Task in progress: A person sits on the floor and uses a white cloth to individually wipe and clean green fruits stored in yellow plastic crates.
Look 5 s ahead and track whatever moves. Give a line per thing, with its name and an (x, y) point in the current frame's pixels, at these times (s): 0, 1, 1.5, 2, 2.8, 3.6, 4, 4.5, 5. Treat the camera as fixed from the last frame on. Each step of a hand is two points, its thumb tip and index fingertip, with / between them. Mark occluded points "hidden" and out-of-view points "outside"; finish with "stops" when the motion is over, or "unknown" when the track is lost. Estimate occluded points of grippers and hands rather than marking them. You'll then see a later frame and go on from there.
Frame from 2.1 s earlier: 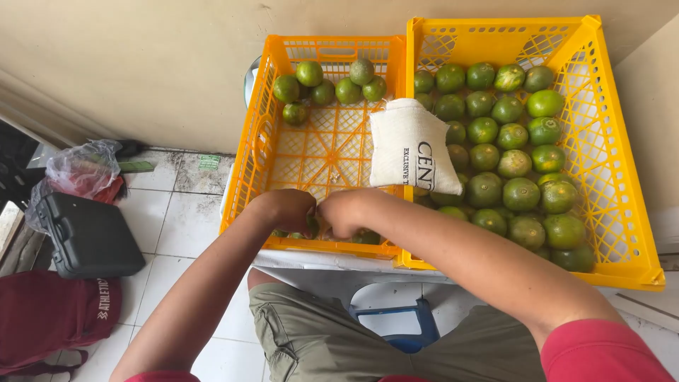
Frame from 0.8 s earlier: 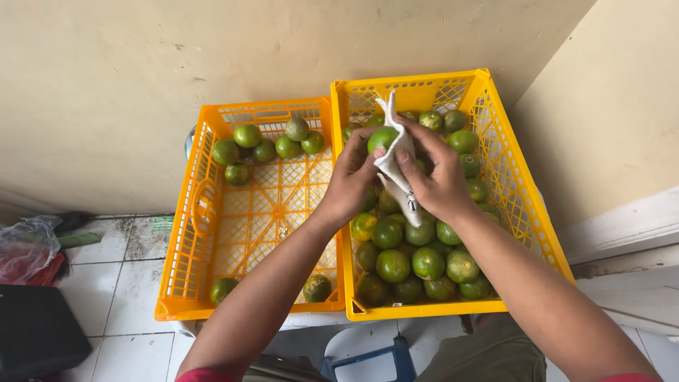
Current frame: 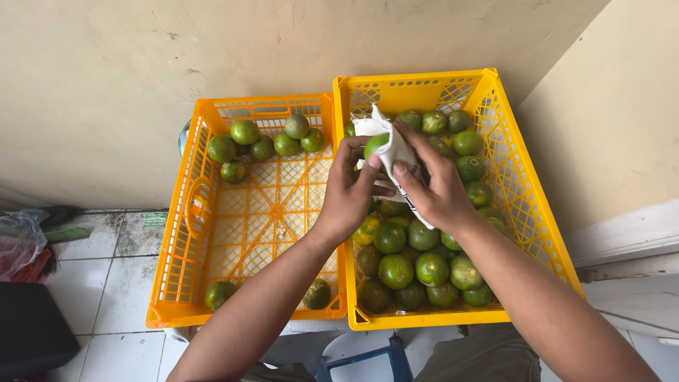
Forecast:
green citrus fruit: (380, 150) (379, 162) (385, 163) (383, 157) (391, 156) (389, 157) (388, 160) (394, 161) (390, 155)
white cloth with black lettering: (395, 159) (392, 176) (391, 170) (391, 168) (402, 175) (396, 175) (395, 171) (400, 175) (401, 173)
left hand: (376, 155)/(378, 141) (372, 152)/(376, 153) (368, 154)/(371, 155) (359, 153)/(368, 148) (383, 163)/(388, 134) (383, 162)/(382, 138) (374, 159)/(384, 148) (378, 157)/(393, 146) (377, 158)/(382, 145)
right hand: (395, 166)/(392, 129) (385, 173)/(379, 141) (385, 174)/(377, 140) (384, 176)/(383, 137) (413, 155)/(403, 131) (397, 165)/(396, 137) (385, 180)/(389, 140) (396, 177)/(396, 137) (389, 179)/(394, 138)

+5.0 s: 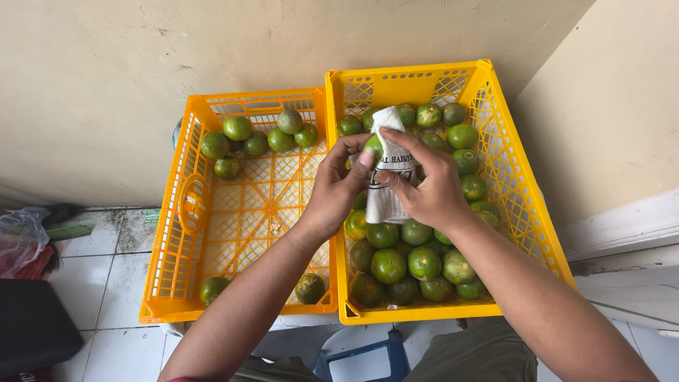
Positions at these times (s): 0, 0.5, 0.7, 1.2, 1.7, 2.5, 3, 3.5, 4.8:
green citrus fruit: (379, 150) (377, 157) (378, 159) (379, 158) (379, 157) (370, 149) (367, 163) (371, 157) (382, 151)
left hand: (366, 153)/(372, 140) (375, 159)/(381, 141) (357, 149)/(378, 141) (365, 153)/(379, 140) (365, 154)/(370, 142) (370, 156)/(368, 132) (345, 152)/(367, 141) (351, 153)/(368, 145) (375, 161)/(386, 134)
right hand: (377, 173)/(381, 132) (374, 179)/(378, 134) (390, 161)/(387, 141) (397, 153)/(384, 135) (391, 174)/(377, 129) (393, 159)/(374, 131) (386, 172)/(370, 139) (388, 171)/(369, 136) (401, 158)/(391, 124)

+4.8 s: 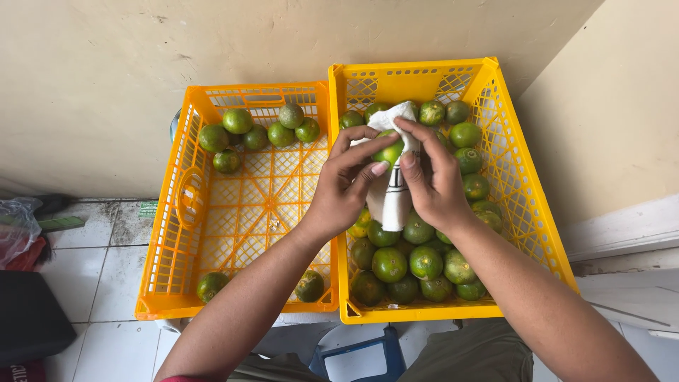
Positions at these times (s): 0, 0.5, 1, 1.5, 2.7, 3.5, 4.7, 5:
green citrus fruit: (387, 149) (384, 148) (387, 147) (384, 145) (384, 148) (376, 153) (386, 153) (377, 157)
white cloth with black lettering: (395, 172) (397, 173) (393, 173) (393, 169) (399, 186) (388, 167) (396, 178) (389, 170)
left hand: (380, 159)/(392, 131) (384, 165)/(387, 137) (380, 161)/(388, 126) (378, 157)/(380, 120) (387, 167)/(380, 124) (367, 149)/(375, 134) (380, 163)/(385, 129) (359, 145)/(369, 134)
right hand: (407, 156)/(398, 121) (404, 156)/(394, 122) (403, 158)/(398, 122) (389, 163)/(388, 129) (417, 152)/(393, 116) (388, 166)/(377, 133) (406, 156)/(390, 119) (380, 169)/(369, 134)

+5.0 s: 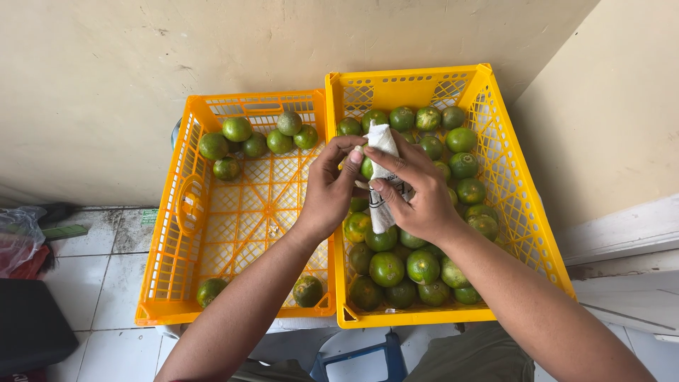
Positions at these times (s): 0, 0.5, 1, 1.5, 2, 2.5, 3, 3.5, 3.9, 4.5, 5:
green citrus fruit: (372, 164) (371, 156) (371, 156) (371, 152) (371, 145) (373, 147) (380, 147) (381, 154) (364, 155) (372, 154) (372, 153)
white cloth with black lettering: (384, 177) (385, 177) (384, 168) (387, 167) (387, 171) (386, 178) (390, 182) (389, 190) (380, 176) (385, 170) (387, 173)
left hand: (356, 153)/(365, 142) (349, 151)/(364, 136) (359, 155)/(362, 133) (357, 156)/(365, 135) (366, 156)/(367, 128) (364, 156)/(362, 127) (375, 166)/(365, 133) (381, 169)/(367, 126) (371, 157)/(357, 141) (363, 154)/(365, 137) (366, 157)/(367, 134)
right hand: (376, 176)/(364, 142) (373, 183)/(388, 144) (380, 170)/(380, 136) (381, 170)/(380, 134) (386, 166)/(387, 127) (387, 164)/(385, 125) (395, 161)/(390, 125) (402, 151)/(388, 124) (372, 175)/(366, 140) (374, 174)/(367, 143) (376, 172)/(373, 134)

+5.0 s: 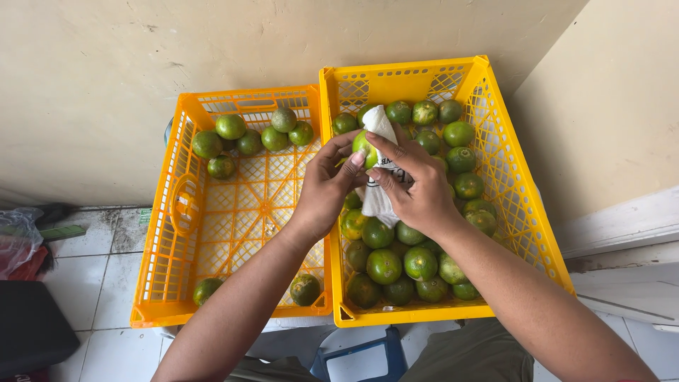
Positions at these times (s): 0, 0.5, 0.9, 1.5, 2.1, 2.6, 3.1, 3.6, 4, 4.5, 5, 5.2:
white cloth with black lettering: (382, 170) (382, 178) (383, 173) (381, 176) (380, 166) (379, 176) (381, 164) (380, 187) (374, 178) (375, 188) (372, 180) (376, 178)
left hand: (361, 154)/(362, 130) (366, 158)/(359, 123) (363, 153)/(367, 127) (369, 161)/(374, 125) (366, 156)/(365, 124) (362, 157)/(352, 118) (352, 143)/(356, 134) (366, 160)/(362, 122) (359, 149)/(365, 122) (352, 151)/(369, 129) (362, 158)/(365, 123) (348, 147)/(354, 135)
right hand: (371, 169)/(367, 130) (379, 163)/(378, 121) (378, 164)/(376, 124) (393, 162)/(385, 116) (379, 167)/(370, 128) (380, 167)/(381, 120) (379, 169)/(373, 136) (395, 157)/(388, 115) (374, 173)/(371, 129) (378, 172)/(374, 129) (371, 173)/(366, 132) (371, 175)/(380, 123)

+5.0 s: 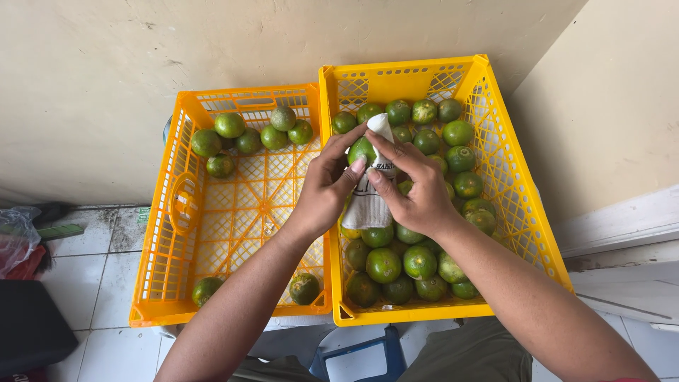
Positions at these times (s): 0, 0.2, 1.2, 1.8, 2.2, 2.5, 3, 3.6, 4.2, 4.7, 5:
green citrus fruit: (364, 154) (364, 147) (370, 150) (372, 149) (366, 150) (364, 152) (271, 106) (278, 107) (301, 117) (355, 145) (374, 156)
white cloth with black lettering: (372, 178) (376, 176) (379, 184) (377, 191) (375, 171) (371, 160) (374, 128) (332, 187) (336, 180) (349, 181) (349, 181)
left hand: (362, 157)/(365, 121) (348, 146)/(354, 133) (370, 158)/(357, 122) (365, 161)/(366, 121) (359, 151)/(363, 127) (360, 157)/(357, 146) (273, 113)/(260, 104) (272, 115)/(259, 99) (299, 122)/(287, 106) (348, 145)/(346, 131) (365, 154)/(367, 140)
right hand: (371, 172)/(366, 130) (371, 174)/(380, 121) (382, 160)/(377, 124) (390, 155)/(383, 118) (374, 167)/(371, 125) (366, 171)/(356, 133) (392, 152)/(374, 137) (348, 204)/(324, 176) (330, 201)/(322, 178) (381, 144)/(373, 117) (375, 154)/(368, 138)

